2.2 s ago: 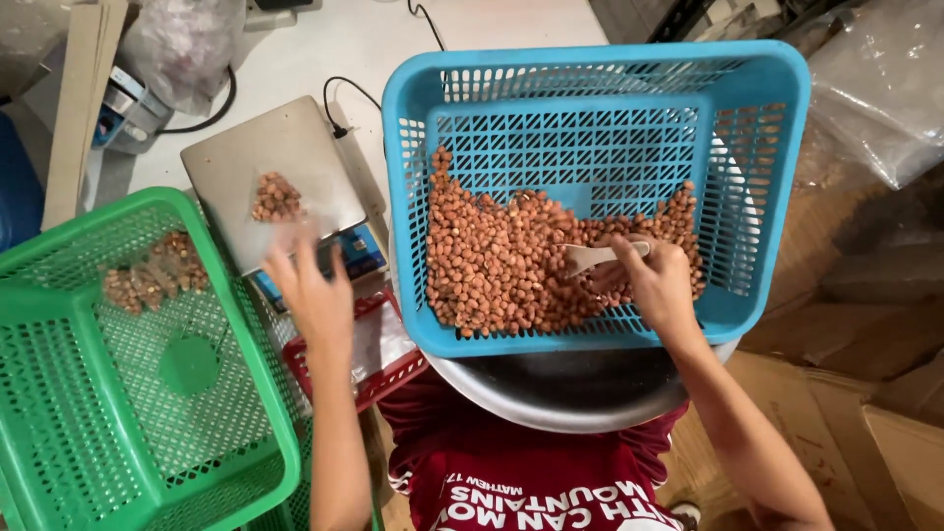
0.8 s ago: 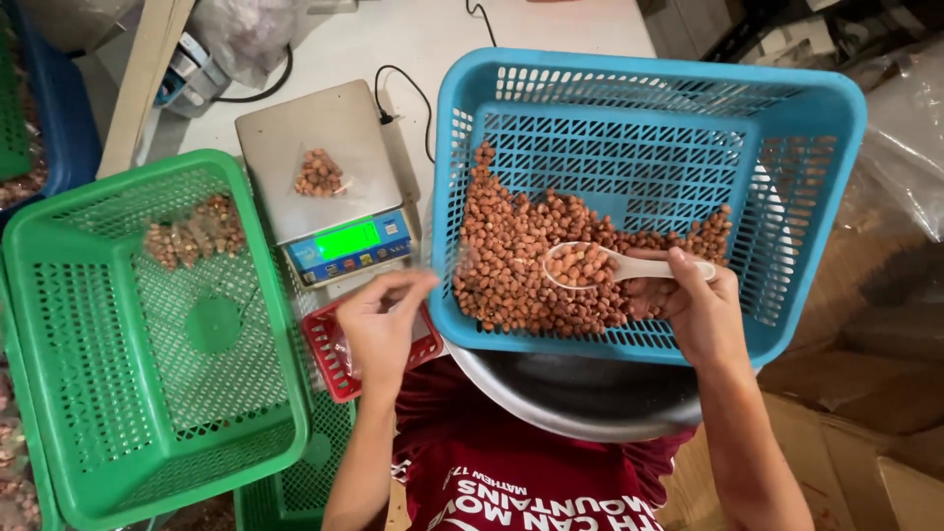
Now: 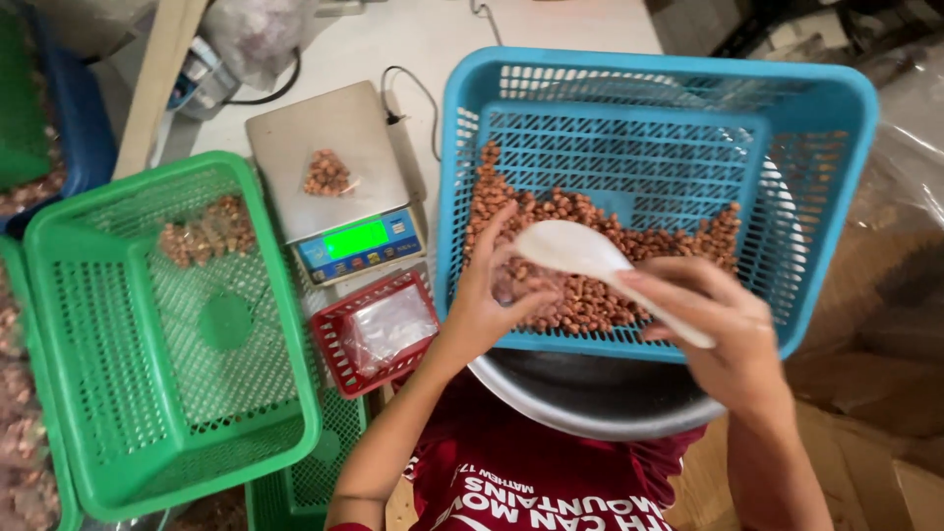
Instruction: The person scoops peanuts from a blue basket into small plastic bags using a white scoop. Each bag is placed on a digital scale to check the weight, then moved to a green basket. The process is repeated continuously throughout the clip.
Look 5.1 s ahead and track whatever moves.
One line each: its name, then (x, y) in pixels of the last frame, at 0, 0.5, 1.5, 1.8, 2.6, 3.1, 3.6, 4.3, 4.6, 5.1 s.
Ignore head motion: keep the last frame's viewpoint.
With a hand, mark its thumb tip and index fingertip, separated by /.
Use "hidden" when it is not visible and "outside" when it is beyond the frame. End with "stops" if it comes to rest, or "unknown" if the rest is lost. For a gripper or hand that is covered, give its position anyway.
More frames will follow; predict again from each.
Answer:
white plastic scoop: (602, 267) (600, 269) (607, 258) (613, 263) (640, 245) (661, 257) (649, 262) (658, 276) stops
small clear peanut bag: (326, 173) (326, 173) (385, 231) (487, 278) (394, 225) (351, 182) stops
small clear peanut bag: (528, 280) (371, 253) (350, 187) (350, 187) (350, 187) (268, 155) (526, 277) (583, 316) (585, 317) (567, 310)
left hand: (556, 289)/(513, 199) (353, 211)/(367, 222) (355, 212)/(324, 211) (520, 317)/(466, 208) (379, 201)/(403, 210) (272, 147)/(213, 141) (520, 259)/(526, 249) (587, 281)/(596, 275) (563, 277)/(591, 272) (560, 272)/(586, 255)
right hand: (644, 320)/(621, 285) (624, 279)/(614, 263) (639, 263)/(620, 251) (655, 254)/(631, 250) (685, 274)/(671, 243) (702, 271)/(689, 252) (693, 281)/(678, 264) (707, 294)/(684, 272) stops

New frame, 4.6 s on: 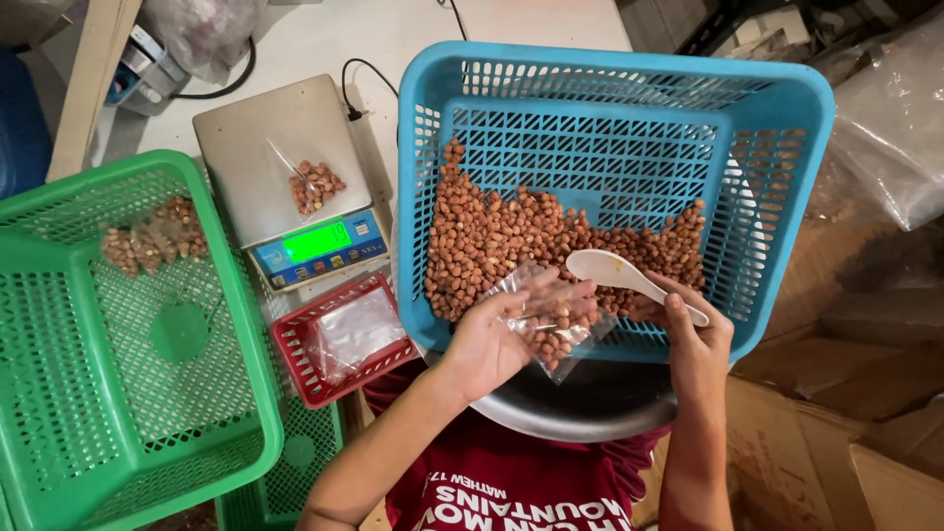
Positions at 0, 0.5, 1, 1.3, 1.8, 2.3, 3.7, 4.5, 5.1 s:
white plastic scoop: (630, 279) (628, 278) (632, 277) (626, 272) (664, 262) (638, 282) (612, 283) (591, 275) (581, 234)
small clear peanut bag: (314, 184) (314, 184) (314, 184) (314, 164) (65, 258) hidden hidden hidden hidden
small clear peanut bag: (555, 322) (536, 315) (468, 278) (272, 187) (44, 268) hidden hidden hidden hidden
small clear peanut bag: hidden hidden hidden hidden hidden hidden (368, 315) (519, 267) (320, 178)
left hand: (532, 281)/(561, 275) (528, 277)/(555, 258) (441, 227)/(471, 227) (272, 146)/(282, 150) (79, 233)/(43, 253) (236, 265)/(224, 252) (369, 327)/(364, 322) (523, 284)/(520, 264) (329, 159)/(335, 169)
right hand: (675, 295)/(655, 273) (675, 296)/(654, 274) (674, 293)/(658, 277) (657, 273)/(644, 262) (702, 280)/(695, 264) (653, 296)/(642, 291) (646, 271)/(617, 273) (644, 273)/(612, 257) (606, 236)/(589, 225)

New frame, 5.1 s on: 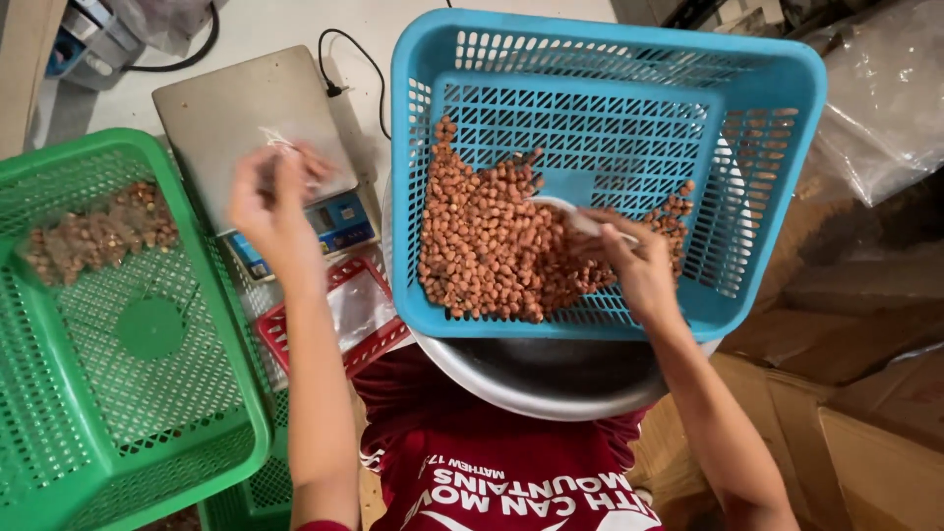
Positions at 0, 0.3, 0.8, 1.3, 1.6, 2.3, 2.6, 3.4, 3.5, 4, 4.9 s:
white plastic scoop: (578, 220) (578, 231) (601, 245) (597, 256) (565, 279) (610, 225) (600, 233) (602, 232) (602, 234) stops
small clear peanut bag: (299, 162) (256, 146) (256, 146) (256, 146) (256, 146) (256, 146) (250, 124) (528, 313) (533, 315) (537, 312) (297, 174)
small clear peanut bag: hidden hidden (337, 302) (343, 311) (454, 269) (324, 246) (283, 183) (283, 183) (283, 183) (283, 183) (241, 166)
left hand: (313, 142)/(319, 154) (307, 199)/(285, 172) (344, 326)/(345, 308) (343, 318)/(341, 313) (441, 291)/(439, 285) (328, 219)/(338, 203) (275, 151)/(265, 130) (537, 292)/(510, 204) (550, 308)/(524, 214) (544, 295)/(525, 230) (256, 143)/(256, 141)
right hand: (605, 222)/(586, 210) (624, 224)/(594, 219) (649, 242)/(622, 234) (653, 248)/(620, 243) (624, 261)/(587, 254) (646, 250)/(641, 222) (640, 247)/(626, 229) (647, 244)/(628, 224) (646, 246)/(628, 225) (645, 247)/(627, 227) (638, 250)/(623, 232)

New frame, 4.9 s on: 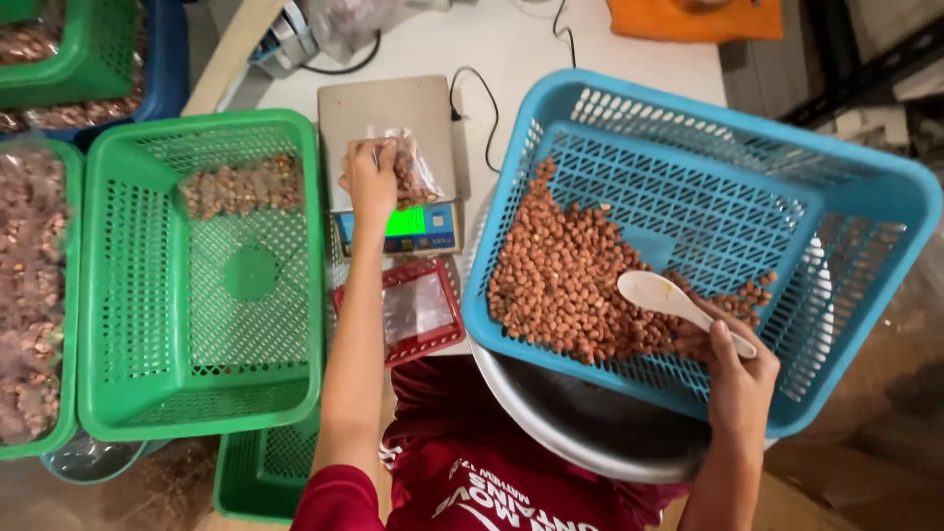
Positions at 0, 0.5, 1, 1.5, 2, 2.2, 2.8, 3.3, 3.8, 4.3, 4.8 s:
white plastic scoop: (677, 302) (686, 302) (686, 301) (682, 304) (683, 302) (688, 304) (688, 300) (630, 232) (669, 329) (637, 302) (651, 306)
small clear peanut bag: (413, 177) (411, 175) (409, 174) (409, 174) (409, 174) (409, 174) (260, 179) (279, 205) (297, 228) stops
small clear peanut bag: (375, 159) (400, 142) (626, 354) (623, 355) (599, 334) (504, 228) (242, 183) hidden hidden hidden hidden
small clear peanut bag: hidden hidden hidden hidden hidden hidden hidden hidden (404, 296) (411, 292) (577, 281)
left hand: (391, 144)/(390, 143) (390, 126)/(380, 120) (637, 329)/(657, 304) (632, 330)/(650, 310) (599, 274)/(626, 285) (493, 186)/(507, 195) (254, 151)/(243, 165) (339, 223)/(325, 223) (409, 334)/(408, 310) (417, 290)/(407, 287) (600, 317)/(600, 280)
right hand: (716, 321)/(703, 302) (724, 319)/(710, 302) (728, 324)/(715, 302) (727, 325)/(711, 302) (727, 325)/(712, 303) (728, 325)/(714, 307) (723, 311)/(711, 301) (665, 254)/(651, 240) (698, 341)/(685, 336) (683, 307)/(656, 295) (674, 334)/(655, 307)

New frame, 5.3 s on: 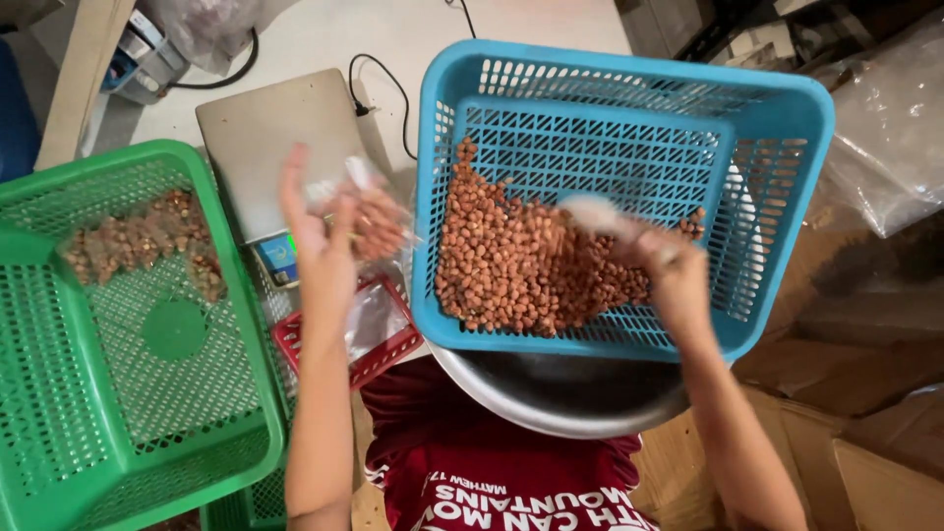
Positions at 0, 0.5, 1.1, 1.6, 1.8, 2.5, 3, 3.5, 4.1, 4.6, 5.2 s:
white plastic scoop: (612, 224) (583, 244) (670, 260) (608, 272) (592, 262) (580, 274) (578, 271) (580, 260) (584, 281) (623, 257) (655, 249)
small clear peanut bag: (372, 218) (326, 196) (279, 173) (280, 182) (280, 182) (280, 182) (280, 182) (280, 182) (239, 147) (507, 286) (431, 260)
small clear peanut bag: hidden hidden hidden (362, 307) (356, 307) (383, 282) (497, 272) (327, 228) (319, 176) stops
left hand: (359, 195)/(307, 145) (495, 198)/(532, 164) (301, 177)/(305, 178) (364, 331)/(366, 326) (375, 339)/(365, 319) (408, 275)/(402, 283) (532, 296)/(492, 198) (314, 210)/(332, 215) (291, 140)/(191, 108) (519, 306)/(450, 187) (429, 229)/(431, 196)
right hand: (634, 237)/(619, 228) (613, 249)/(594, 233) (694, 286)/(683, 266) (639, 274)/(621, 267) (618, 259)/(593, 250) (631, 266)/(601, 260) (610, 324)/(602, 291) (617, 268)/(600, 257) (617, 279)/(594, 271) (649, 263)/(626, 253) (700, 268)/(675, 244)

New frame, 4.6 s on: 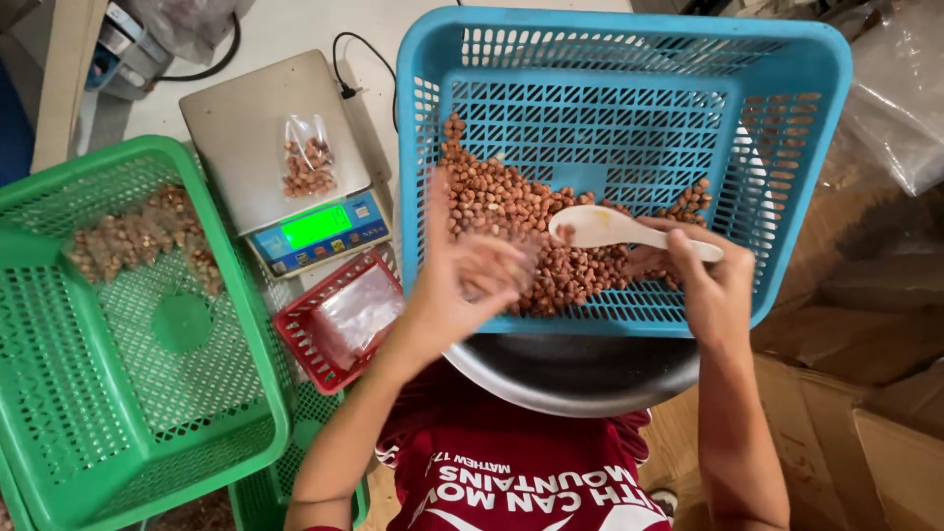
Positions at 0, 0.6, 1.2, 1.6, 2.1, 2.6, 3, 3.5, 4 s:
white plastic scoop: (622, 230) (657, 219) (602, 239) (598, 157) (657, 230) (575, 237) (568, 223) (554, 257) (491, 141)
small clear peanut bag: (499, 267) (420, 243) (125, 207) (156, 248) (184, 286) stops
small clear peanut bag: (308, 162) (308, 162) (158, 188) (178, 230) (199, 274) stops
small clear peanut bag: hidden hidden hidden hidden (359, 292) (360, 292) (354, 283) (520, 234) (285, 162)
left hand: (516, 287)/(434, 166) (417, 211)/(418, 177) (112, 194)/(101, 202) (175, 245)/(156, 254) (376, 331)/(363, 315) (361, 318)/(361, 308) (361, 285)/(344, 289) (525, 276)/(502, 193) (291, 148)/(283, 137)
right hand: (650, 234)/(627, 226) (706, 237)/(679, 212) (638, 247)/(622, 234) (625, 186)/(609, 165) (673, 256)/(661, 243) (586, 228)/(571, 230) (615, 212)/(586, 211) (601, 269)/(570, 248) (528, 143)/(505, 126)

